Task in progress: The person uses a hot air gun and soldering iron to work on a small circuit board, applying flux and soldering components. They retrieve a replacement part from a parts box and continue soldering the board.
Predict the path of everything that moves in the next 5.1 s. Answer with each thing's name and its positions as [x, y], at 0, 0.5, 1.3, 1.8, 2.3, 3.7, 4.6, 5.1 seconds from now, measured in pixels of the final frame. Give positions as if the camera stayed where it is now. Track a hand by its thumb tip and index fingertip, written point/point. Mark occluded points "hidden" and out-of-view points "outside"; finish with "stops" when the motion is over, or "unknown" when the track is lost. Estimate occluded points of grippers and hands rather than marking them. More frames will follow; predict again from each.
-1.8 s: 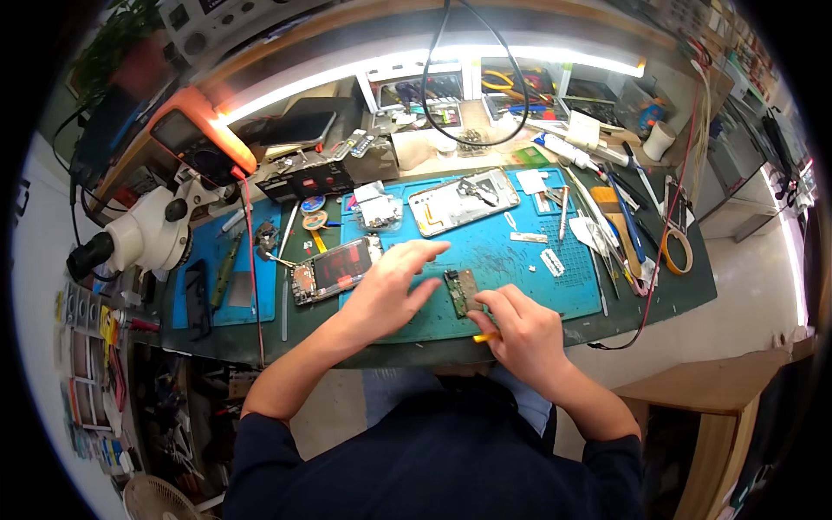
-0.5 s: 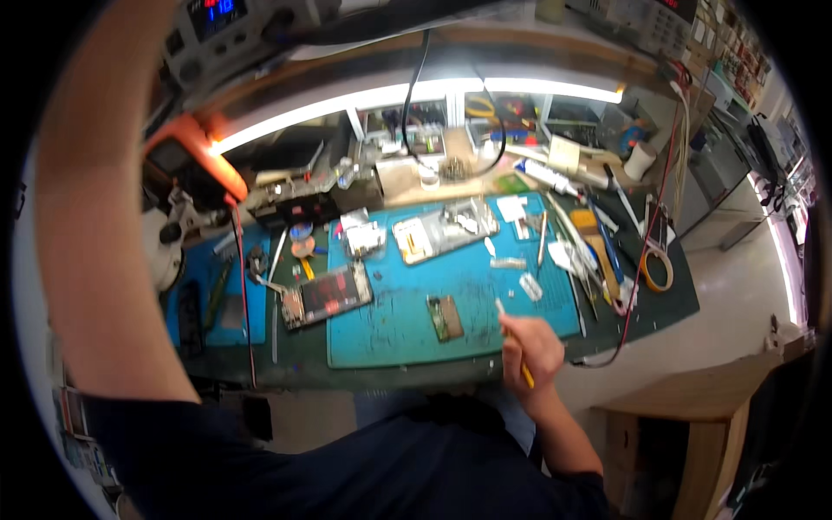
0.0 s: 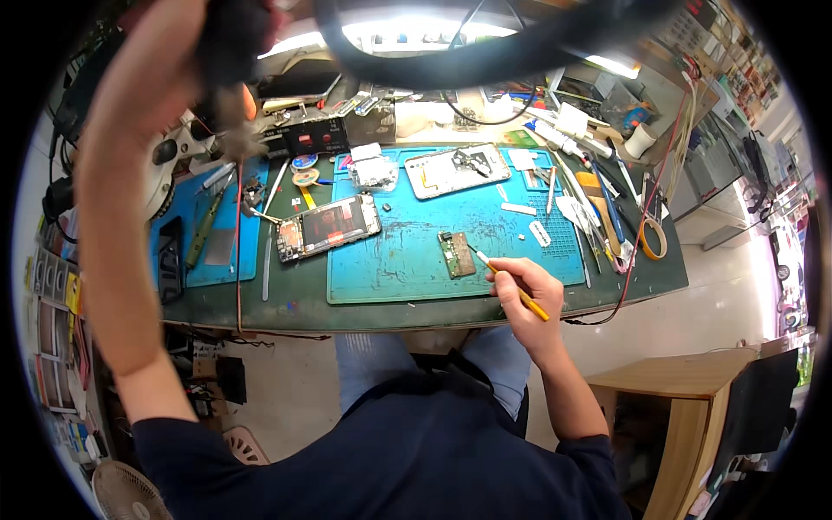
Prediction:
black hot air gun: [234, 58] [380, 126] [350, 165] [339, 211] [342, 215] [342, 176] [359, 167] [356, 166]
yellow-handled craft knife: [512, 286] [498, 305] [488, 306] [486, 306] [485, 307] [507, 296] [502, 297] [500, 294]
left hand: outside [419, 117]/[407, 124] [423, 165]/[413, 165] [410, 190]/[398, 183] [414, 193]/[403, 186] [395, 165]/[392, 164] [408, 162]/[405, 167] [406, 162]/[402, 165]
right hand: [504, 278]/[500, 265] [481, 294]/[482, 277] [478, 299]/[476, 281] [474, 299]/[476, 281] [472, 298]/[474, 280] [490, 291]/[490, 276] [484, 292]/[484, 274] [478, 290]/[479, 269]

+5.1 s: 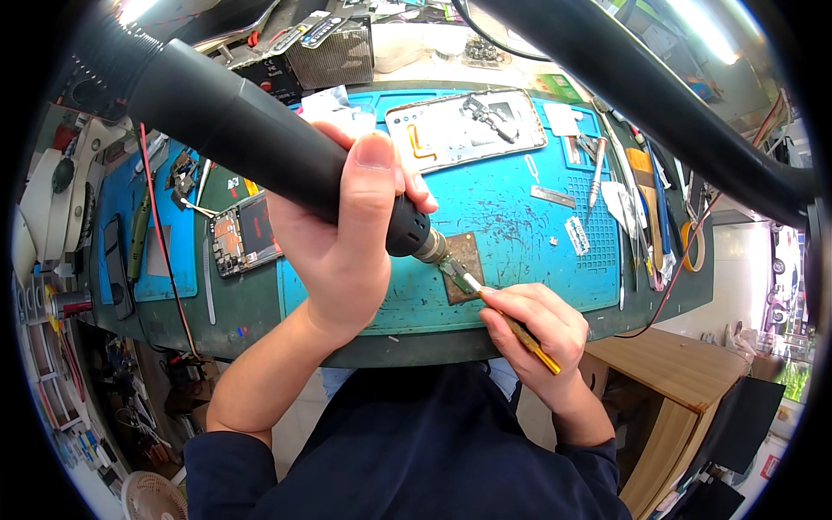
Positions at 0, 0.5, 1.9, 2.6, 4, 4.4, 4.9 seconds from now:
black hot air gun: [279, 152] [235, 140] hidden hidden hidden hidden hidden
yellow-handled craft knife: [514, 326] [532, 319] [534, 328] [603, 258] hidden hidden hidden
small green circuit board: [456, 274] [456, 274] [456, 274] [456, 274] [476, 266] [441, 260] [434, 261]
small brown metal plate: [463, 263] [463, 263] [463, 263] [463, 263] [499, 275] [517, 276] [571, 107]
left hand: [368, 144]/[364, 146] [345, 128]/[331, 134] unknown
right hand: [484, 312]/[489, 289] [505, 309]/[513, 287] [502, 298]/[511, 280] [591, 234]/[598, 216] [524, 282]/[522, 233] [532, 285]/[540, 252] [596, 111]/[599, 106]

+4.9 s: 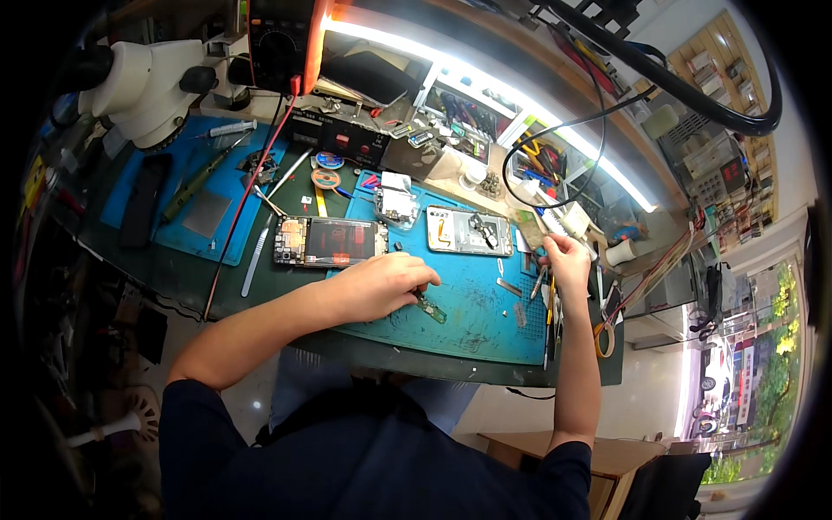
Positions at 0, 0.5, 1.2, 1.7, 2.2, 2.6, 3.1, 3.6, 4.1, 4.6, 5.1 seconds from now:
small green circuit board: [430, 308] [417, 320] [429, 324] [427, 312] [424, 313] [424, 316] [426, 316] [426, 316] [426, 315] [426, 315] hidden
blue and yellow soldering iron: [623, 47] [623, 47] [651, 53] [603, 396] [519, 407] [496, 369] stops
left hand: [414, 302]/[436, 285] [425, 307]/[435, 282] [432, 340]/[457, 291] [414, 333]/[447, 287] [404, 331]/[442, 291] [405, 335]/[445, 293] stops
right hand: [548, 240]/[551, 237] [597, 185]/[579, 139] [667, 43]/[652, 57] [617, 406]/[611, 372] [508, 421]/[516, 393] [494, 360]/[488, 351] [486, 358]/[483, 347] [479, 364]/[480, 350] [478, 364]/[479, 350] [479, 362]/[479, 348] [482, 358]/[479, 345]

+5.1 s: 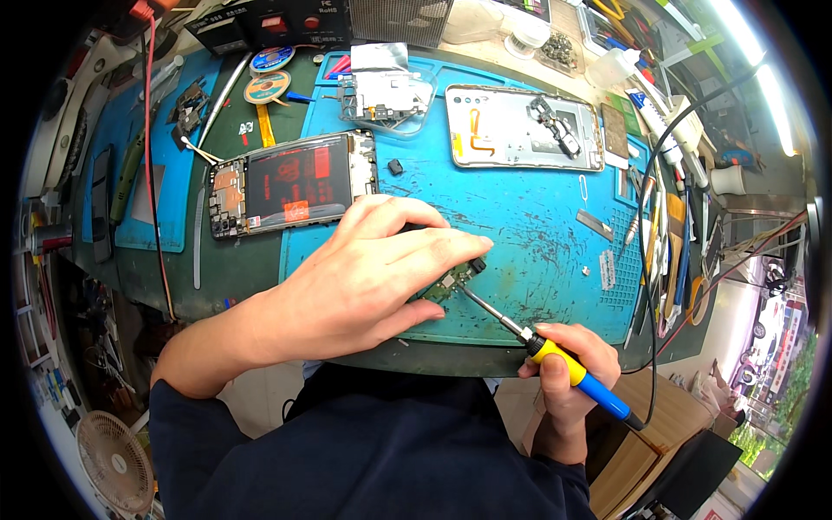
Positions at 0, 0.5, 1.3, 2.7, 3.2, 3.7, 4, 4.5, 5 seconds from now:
blue and yellow soldering iron: [554, 357] [554, 357] [554, 357] hidden hidden hidden hidden [573, 344] [574, 341]

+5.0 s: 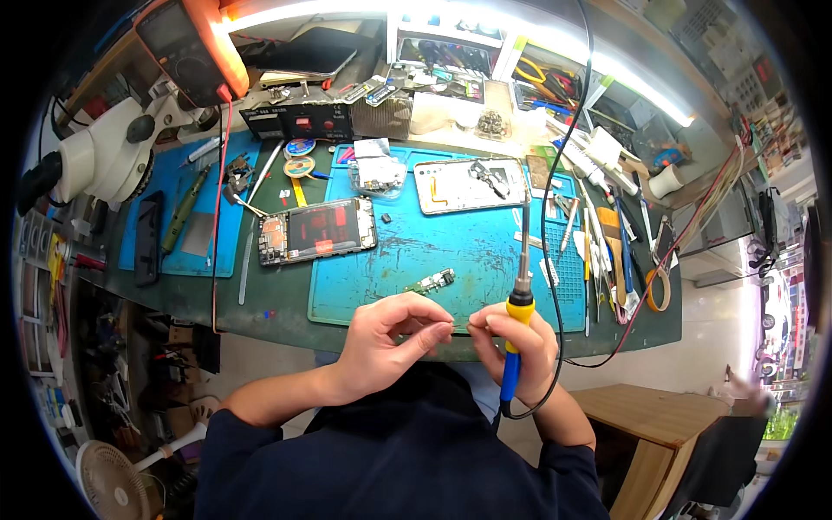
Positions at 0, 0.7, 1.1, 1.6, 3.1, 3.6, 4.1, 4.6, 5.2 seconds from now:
blue and yellow soldering iron: [519, 309] [508, 305] [619, 276] hidden hidden hidden hidden hidden hidden
flux syringe with pink tip: [645, 216] [645, 216] [645, 216] hidden [640, 202] [639, 221] [499, 282] [482, 289] [482, 286]
left hand: [445, 331]/[447, 317] [437, 328]/[441, 315] [418, 319]/[434, 306] [399, 290]/[397, 282] [359, 295]/[359, 289] [370, 310]/[373, 303] [396, 305]/[399, 291] [403, 304]/[405, 293] [403, 309]/[407, 292]
right hand: [470, 328]/[487, 315] [462, 330]/[480, 305] [568, 302]/[587, 240] unknown

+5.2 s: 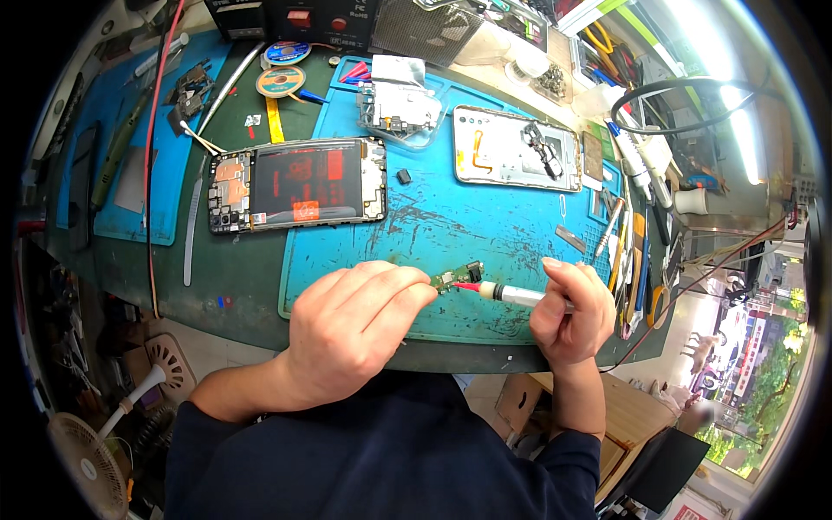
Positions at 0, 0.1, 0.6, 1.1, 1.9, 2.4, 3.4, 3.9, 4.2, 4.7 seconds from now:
flux syringe with pink tip: [517, 295] [518, 295] [520, 295] [520, 294] [512, 297] [512, 301] [521, 297] [626, 276] [623, 278] [615, 303]
left hand: [407, 305]/[419, 287] [409, 301]/[420, 288] [423, 292]/[430, 286] [420, 296]/[427, 287] [410, 307]/[419, 288] [409, 308]/[421, 291] [422, 299]/[430, 287] [417, 294]/[429, 284] [417, 297]/[428, 288] [401, 282]/[398, 279]
right hand: [552, 283]/[553, 258] [551, 283]/[552, 257] [552, 281]/[556, 257] [555, 278]/[556, 255] [536, 285]/[545, 258] [537, 287]/[546, 261] [549, 279]/[552, 260] [614, 297]/[632, 283] [612, 294]/[636, 283] unknown

